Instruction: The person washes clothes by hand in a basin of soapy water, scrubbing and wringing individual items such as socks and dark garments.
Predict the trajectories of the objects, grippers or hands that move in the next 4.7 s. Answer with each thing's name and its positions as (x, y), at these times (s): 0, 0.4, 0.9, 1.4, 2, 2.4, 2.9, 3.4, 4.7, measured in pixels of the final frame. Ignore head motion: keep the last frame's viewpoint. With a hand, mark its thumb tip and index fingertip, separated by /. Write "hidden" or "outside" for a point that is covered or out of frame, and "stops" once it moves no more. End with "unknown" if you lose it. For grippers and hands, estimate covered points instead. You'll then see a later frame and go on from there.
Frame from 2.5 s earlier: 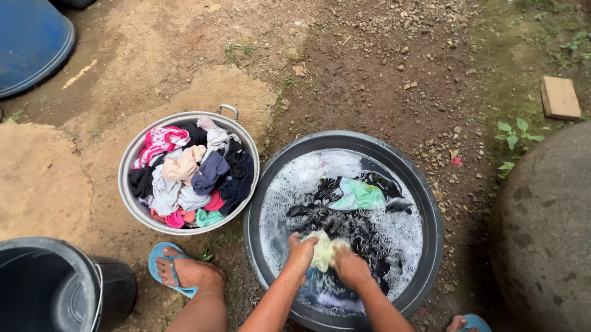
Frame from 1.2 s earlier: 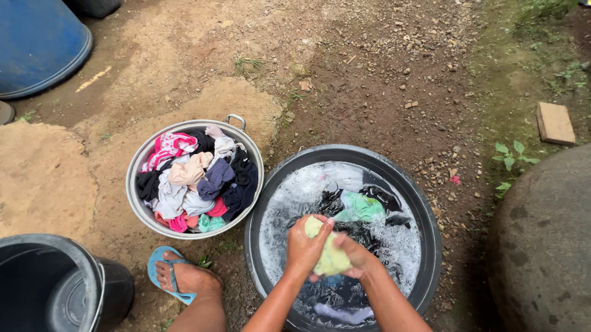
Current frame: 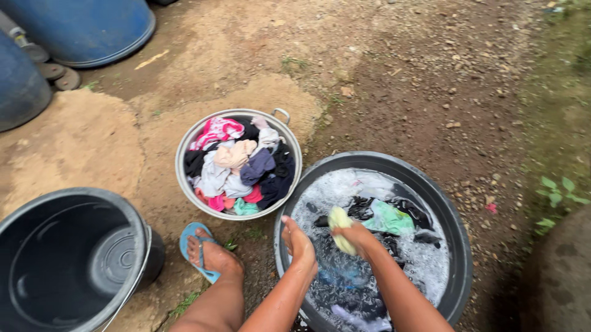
pale yellow cloth: (341, 229) (218, 179) (206, 191) stops
lavender sock: (358, 320) (358, 320) (346, 313) (340, 231) (343, 252) (343, 284) (342, 277) (374, 272) (336, 266)
left hand: (286, 218)/(291, 225) (271, 227)/(276, 234) (294, 223)/(310, 230) (331, 216)/(358, 228) (329, 230)/(326, 237) (334, 279)/(332, 276) (347, 264)/(356, 269) (365, 260)/(370, 271) (339, 241)/(346, 247)
right hand: (330, 234)/(332, 227) (282, 183)/(290, 178) (353, 305)/(355, 308) (353, 240)/(351, 236) (366, 268)/(366, 269) (365, 288)/(357, 281) (345, 275)/(347, 281) (412, 246)/(409, 264) (336, 245)/(332, 255)

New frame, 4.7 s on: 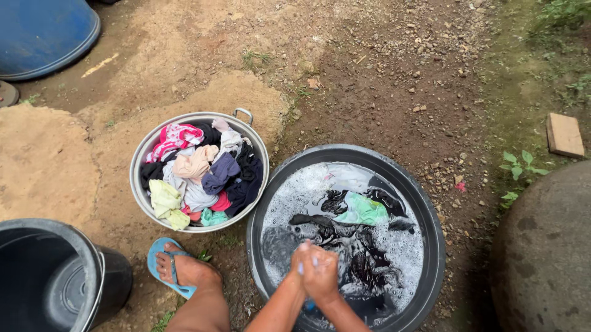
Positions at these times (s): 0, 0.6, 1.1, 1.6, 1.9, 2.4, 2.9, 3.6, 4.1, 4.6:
lavender sock: (308, 265) (338, 272) (307, 257) (315, 248) (294, 229) (261, 197) (228, 167) (222, 171) stops
blue patterned sock: (311, 302) (311, 302) (311, 302) (311, 302) (311, 302) (311, 302) (311, 302) (301, 278) (284, 281) (316, 261)
left hand: (310, 239)/(317, 243) (308, 234)/(309, 241) (302, 233)/(311, 241) (305, 236)/(313, 243) (294, 227)/(306, 239) (292, 226)/(302, 235) (259, 227)/(269, 237) (283, 227)/(292, 236) (304, 236)/(319, 241) (305, 237)/(310, 243)
right hand: (302, 247)/(299, 257) (341, 263)/(346, 262) (310, 246)/(307, 258) (323, 219)/(324, 236) (307, 235)/(302, 235) (340, 236)/(343, 244) (277, 163)/(279, 166) (316, 270)/(318, 272) (288, 256)/(293, 259) (336, 230)/(341, 237)

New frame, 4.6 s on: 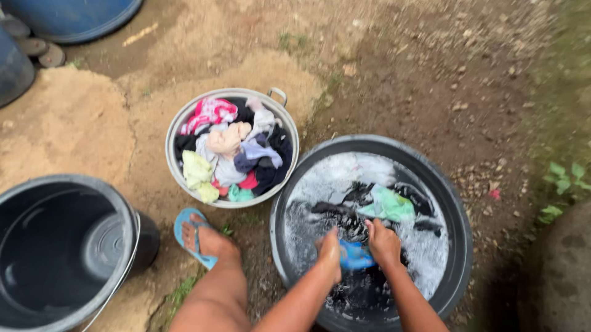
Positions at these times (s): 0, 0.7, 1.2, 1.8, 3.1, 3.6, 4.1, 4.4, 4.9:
blue patterned sock: (354, 255) (338, 255) (340, 249) (344, 258) (353, 260) (336, 260) (338, 253) (333, 273) (348, 240)
left hand: (335, 230)/(338, 235) (323, 225)/(334, 231) (336, 224)/(341, 231) (331, 229)/(331, 236) (333, 225)/(320, 229) (330, 227)/(337, 234) (329, 215)/(340, 230) (303, 213)/(323, 215) (317, 214)/(334, 227)
right hand: (366, 226)/(370, 234) (341, 226)/(340, 229) (345, 222)/(346, 232) (338, 265)/(344, 264) (339, 279)/(342, 271) (324, 241)/(333, 243) (338, 218)/(341, 224) (325, 225)/(317, 226) (347, 223)/(351, 230)

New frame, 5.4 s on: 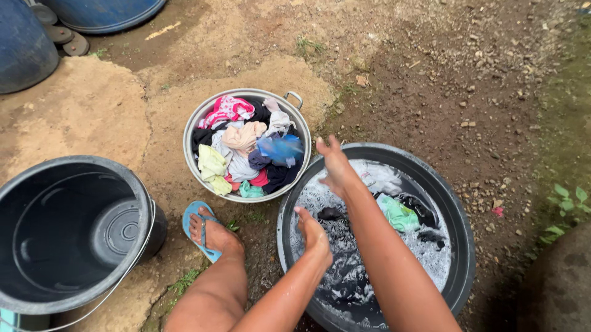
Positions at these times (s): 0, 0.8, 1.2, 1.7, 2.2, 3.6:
blue patterned sock: (281, 148) (251, 148) stops
black garment: hidden (374, 286) (403, 260) (370, 260) (364, 254) (381, 275)
left hand: (298, 210)/(303, 221) (350, 232)/(346, 232) (365, 228)/(373, 236) (382, 231)/(376, 228) (366, 240)/(377, 215) (329, 262)/(346, 235)
right hand: (325, 152)/(327, 152) (374, 276)/(374, 268) (417, 259)/(412, 228) (378, 272)/(379, 239) (398, 238)/(405, 245) (396, 249)/(396, 252)

